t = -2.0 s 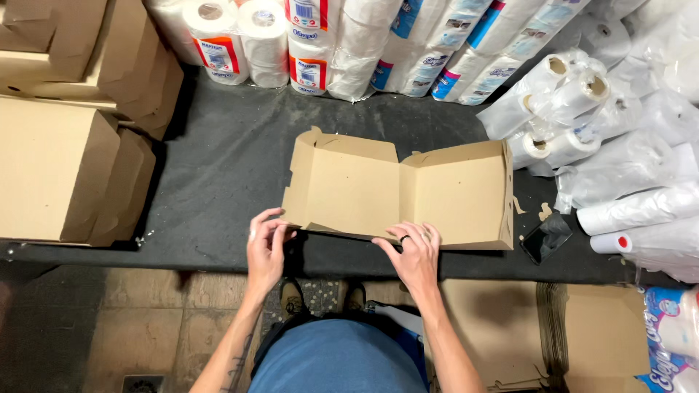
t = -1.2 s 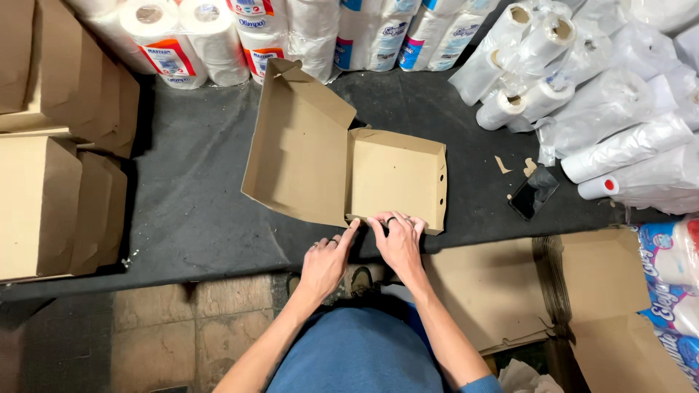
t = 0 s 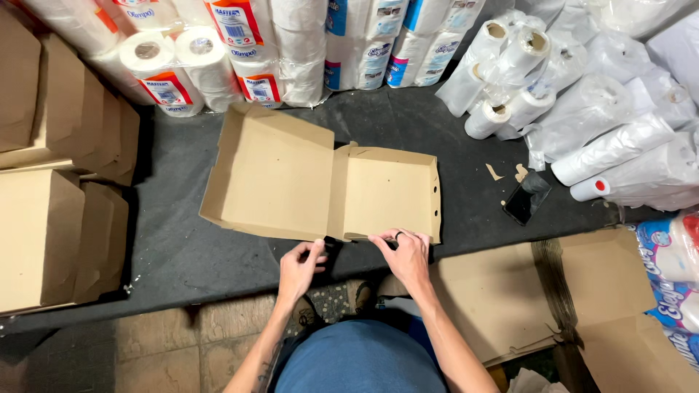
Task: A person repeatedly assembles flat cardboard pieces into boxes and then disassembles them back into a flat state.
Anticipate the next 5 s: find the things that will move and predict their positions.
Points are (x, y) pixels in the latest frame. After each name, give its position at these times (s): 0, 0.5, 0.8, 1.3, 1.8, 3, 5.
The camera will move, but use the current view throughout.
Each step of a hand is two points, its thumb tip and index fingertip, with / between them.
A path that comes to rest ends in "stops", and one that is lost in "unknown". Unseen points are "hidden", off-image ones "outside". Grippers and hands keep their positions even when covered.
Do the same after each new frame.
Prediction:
brown cardboard pizza box: (336, 188) (326, 182) (317, 150) (322, 146) (320, 144) (334, 146) (651, 340)
left hand: (322, 241)/(325, 251) (292, 225)/(287, 218) (301, 221)/(296, 197) (309, 255)/(318, 241) (317, 242)/(318, 241) (323, 241)/(328, 238) unknown
right hand: (370, 239)/(380, 241) (399, 242)/(409, 252) (330, 283)/(321, 254) (339, 236)/(345, 235) (333, 234)/(348, 235) (398, 224)/(398, 222) outside

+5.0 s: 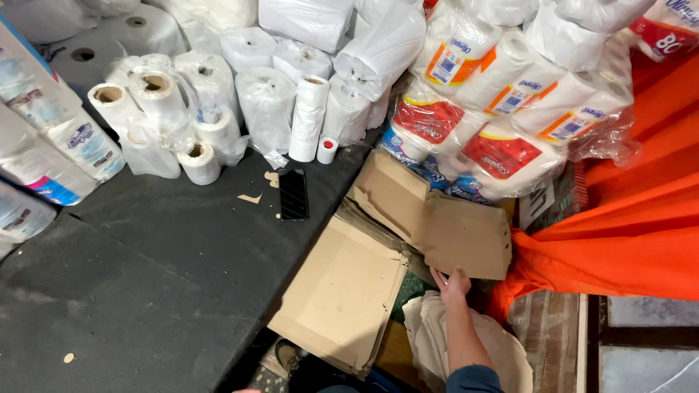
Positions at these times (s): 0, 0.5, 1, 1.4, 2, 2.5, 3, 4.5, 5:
brown cardboard pizza box: (429, 218) (429, 214) (401, 231) stops
brown cardboard pizza box: outside outside outside outside hidden outside outside (74, 380) (75, 378)
right hand: (459, 265)/(460, 270) (444, 264)/(440, 271) (355, 278)/(375, 299) (256, 380)/(279, 362) outside outside outside/(161, 380) outside outside

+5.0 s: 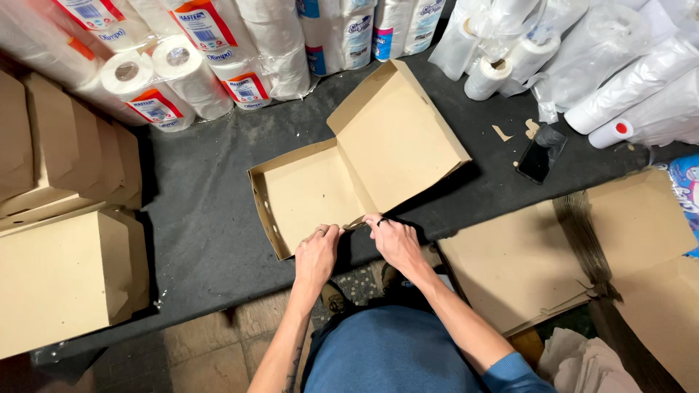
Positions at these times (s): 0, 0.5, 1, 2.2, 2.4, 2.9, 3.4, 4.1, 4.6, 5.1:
brown cardboard pizza box: (352, 175) (320, 188) (324, 193) (316, 193) (371, 167) (389, 157) (379, 161) (349, 172) (359, 162) (359, 162)
left hand: (343, 231)/(336, 239) (297, 239)/(293, 238) (385, 232)/(385, 231) (415, 245)/(425, 217) (409, 268)/(426, 256) (309, 227)/(314, 213) (319, 235)/(325, 227) (233, 236)/(236, 231) (356, 233)/(368, 214) (358, 225)/(368, 214)
right hand: (370, 223)/(365, 223) (405, 239)/(409, 218) (425, 224)/(425, 223) (411, 263)/(413, 263) (428, 241)/(428, 238) (349, 228)/(346, 214) (336, 222)/(345, 222) (386, 212)/(388, 210) stops

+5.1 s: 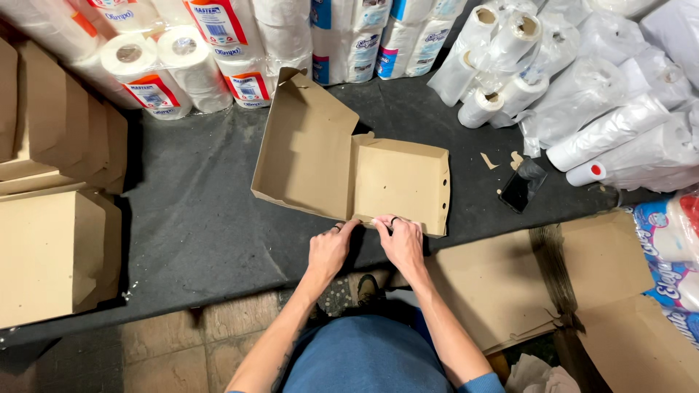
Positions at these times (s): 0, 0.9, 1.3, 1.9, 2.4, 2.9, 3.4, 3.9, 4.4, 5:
brown cardboard pizza box: (352, 172) (336, 172) (324, 144) (323, 143) (323, 144) (327, 142) (329, 142) (331, 145) (350, 202) (422, 213)
left hand: (344, 234)/(354, 224) (278, 207)/(255, 179) (313, 243)/(313, 237) (297, 249)/(309, 233) (272, 253)/(280, 246) (311, 228)/(305, 232) (319, 228)/(314, 234) (331, 256)/(328, 256) (436, 283)/(444, 268) (429, 341)/(428, 344)
right hand: (373, 222)/(375, 222) (386, 242)/(391, 251) (339, 252)/(333, 238) (316, 233)/(326, 234) (339, 229)/(341, 225) (373, 225)/(375, 222) (379, 234)/(379, 233) (393, 255)/(404, 245) (367, 300)/(366, 306) (478, 287)/(476, 311)

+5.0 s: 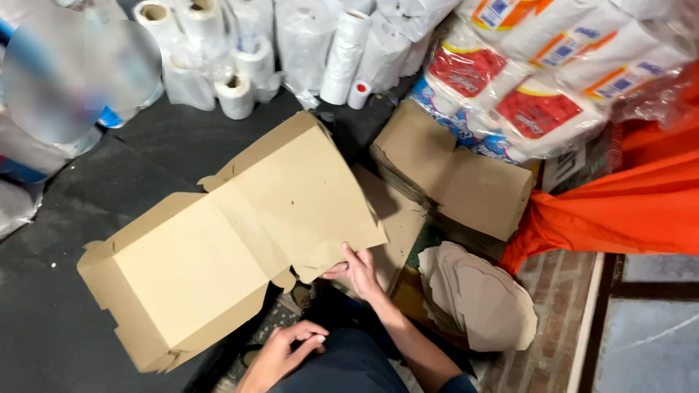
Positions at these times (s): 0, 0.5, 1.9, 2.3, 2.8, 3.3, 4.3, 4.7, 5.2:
brown cardboard pizza box: (240, 235) (468, 147) (461, 150) (361, 234) stops
brown cardboard pizza box: hidden hidden hidden hidden outside outside (71, 348) (63, 360) (137, 275)
left hand: (324, 337)/(328, 337) (301, 329)/(305, 326) (311, 315)/(313, 312) outside outside outside outside outside (190, 377)/(188, 350)
right hand: (343, 247)/(355, 266) (492, 219)/(492, 225) (467, 222)/(451, 223) (386, 220)/(403, 240) (270, 327)/(303, 326) (252, 333)/(285, 328) (180, 346)/(170, 274) (180, 337)/(157, 278) (182, 276)/(196, 249)

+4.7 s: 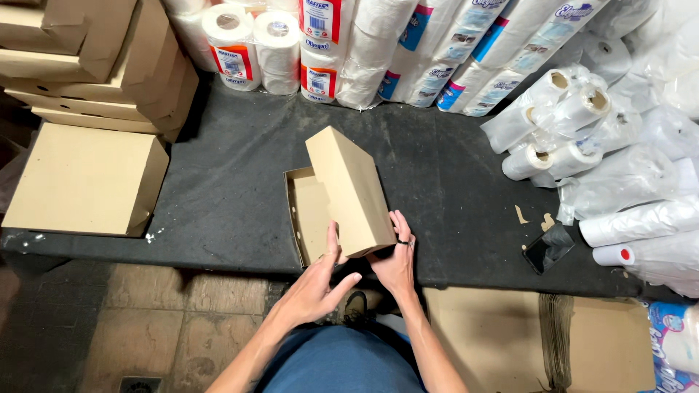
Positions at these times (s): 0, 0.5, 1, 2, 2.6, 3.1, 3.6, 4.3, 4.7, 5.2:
brown cardboard pizza box: (344, 199) (380, 195) (377, 193) (381, 188) (340, 203) (334, 194) (344, 197) (351, 194) (418, 175) (402, 178)
left hand: (359, 280)/(333, 221) (322, 274)/(339, 260) (345, 244)/(336, 246) (346, 239)/(338, 242) (290, 228)/(280, 229) (388, 257)/(382, 252) (388, 257)/(381, 261) (411, 282)/(429, 265) (359, 248)/(358, 248) (320, 238)/(326, 229)
right hand: (362, 252)/(397, 211) (395, 223)/(407, 217) (385, 249)/(379, 257) (384, 241)/(379, 237) (397, 276)/(411, 252) (416, 260)/(416, 256) (429, 265)/(426, 263) (412, 290)/(413, 291) (386, 263)/(391, 252) (344, 229)/(356, 230)

